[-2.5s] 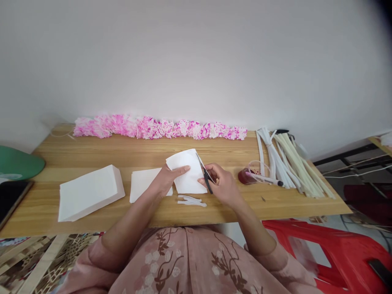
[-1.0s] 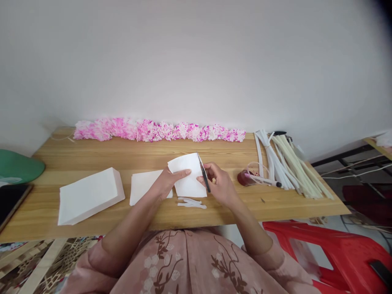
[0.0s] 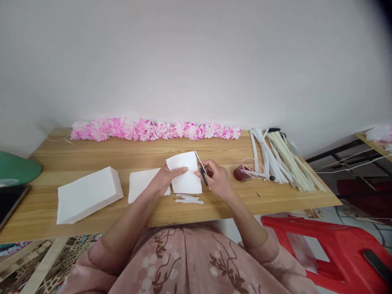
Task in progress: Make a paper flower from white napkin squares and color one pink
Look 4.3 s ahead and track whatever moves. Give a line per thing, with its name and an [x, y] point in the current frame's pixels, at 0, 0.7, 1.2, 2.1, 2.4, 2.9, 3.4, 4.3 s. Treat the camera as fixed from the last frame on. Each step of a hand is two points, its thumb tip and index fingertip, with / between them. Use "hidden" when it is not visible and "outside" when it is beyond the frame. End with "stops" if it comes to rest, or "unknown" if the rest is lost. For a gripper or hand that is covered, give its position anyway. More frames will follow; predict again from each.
black-handled scissors: [202, 171] hidden hidden [229, 178] stops
white napkin square: [185, 171] [176, 160] [175, 160] [178, 160] [186, 162] stops
left hand: [189, 169]/[188, 163] [180, 158]/[177, 151] [176, 157]/[173, 152] [177, 156]/[176, 152] [129, 162]/[132, 156] [136, 211]/[142, 205] [137, 217]/[143, 213] [135, 218]/[141, 214]

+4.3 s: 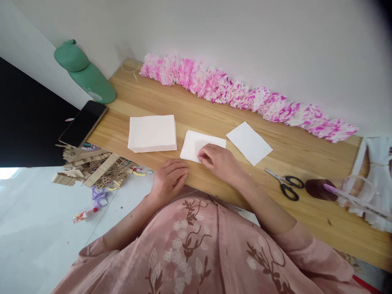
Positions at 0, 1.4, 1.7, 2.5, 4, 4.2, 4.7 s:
black-handled scissors: [285, 183] [285, 183] [285, 183] [285, 183] [285, 183] [285, 183] [265, 174]
white napkin square: [200, 145] [203, 145] [204, 143] [204, 145] [263, 144] [261, 144] [253, 129]
left hand: [187, 175]/[193, 174] [188, 160]/[186, 146] [197, 155]/[194, 147] [196, 161]/[199, 160] [288, 142]/[267, 137] [280, 140]/[261, 138] [274, 125]/[260, 122]
right hand: [202, 156]/[201, 160] [202, 156]/[202, 159] [202, 156]/[202, 159] [213, 151]/[207, 148] [307, 149]/[283, 147] [299, 144]/[286, 152] [301, 181]/[289, 174]

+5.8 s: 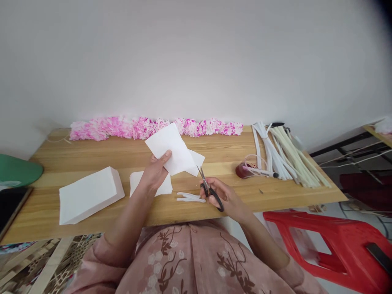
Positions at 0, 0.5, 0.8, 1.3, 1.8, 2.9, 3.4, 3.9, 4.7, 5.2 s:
left hand: [171, 150]/[169, 143] [174, 151]/[172, 143] [174, 152]/[173, 143] [174, 152]/[174, 145] [173, 152]/[172, 143] [175, 153]/[175, 146] [175, 153]/[176, 147] [177, 155]/[178, 151] stops
right hand: [206, 197]/[200, 184] [198, 191]/[199, 179] [198, 190]/[199, 180] [200, 189]/[199, 183] [200, 191]/[199, 183] [199, 189]/[200, 183] stops

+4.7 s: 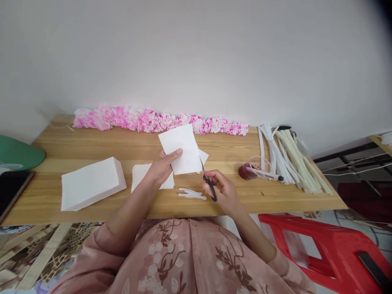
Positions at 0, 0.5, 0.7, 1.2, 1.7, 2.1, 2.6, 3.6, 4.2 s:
left hand: [183, 150]/[183, 146] [184, 151]/[184, 145] [185, 152]/[184, 146] [186, 153]/[185, 148] [186, 153]/[185, 148] [188, 155]/[187, 149] [189, 156]/[188, 150] stops

